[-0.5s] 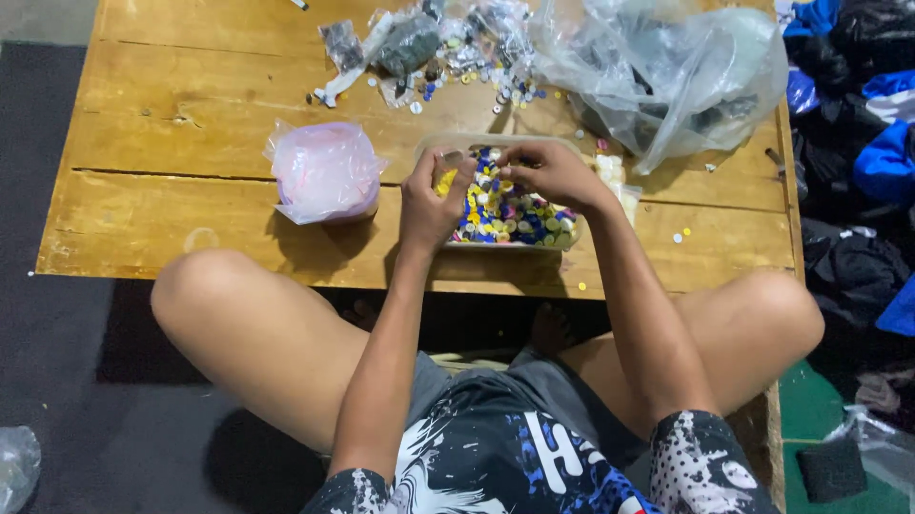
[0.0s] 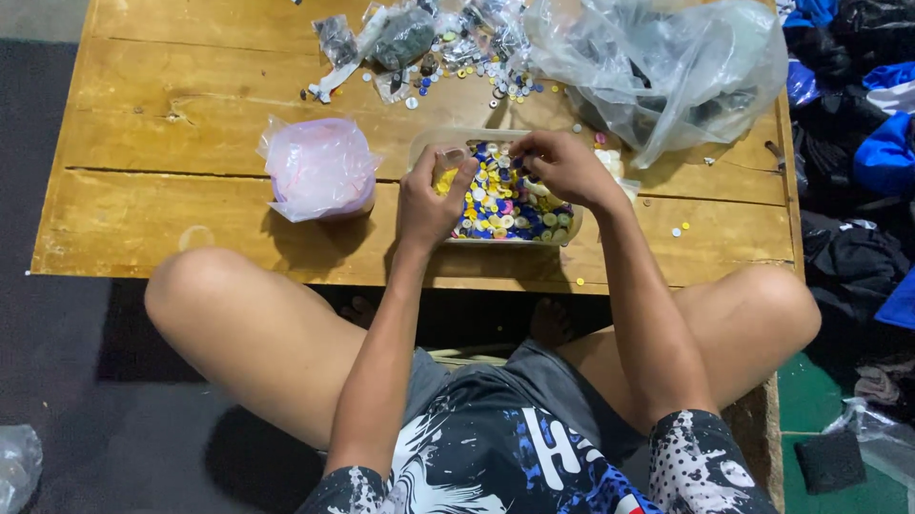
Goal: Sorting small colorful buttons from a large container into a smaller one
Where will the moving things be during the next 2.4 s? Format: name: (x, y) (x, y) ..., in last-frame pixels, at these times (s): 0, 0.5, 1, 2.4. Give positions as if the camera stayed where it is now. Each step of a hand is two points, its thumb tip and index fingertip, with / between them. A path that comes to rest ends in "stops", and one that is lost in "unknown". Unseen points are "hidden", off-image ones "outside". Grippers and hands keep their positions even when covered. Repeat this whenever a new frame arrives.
right hand: (524, 161)/(511, 155) (531, 158)/(518, 150) (509, 196)/(502, 184) (524, 166)/(514, 154)

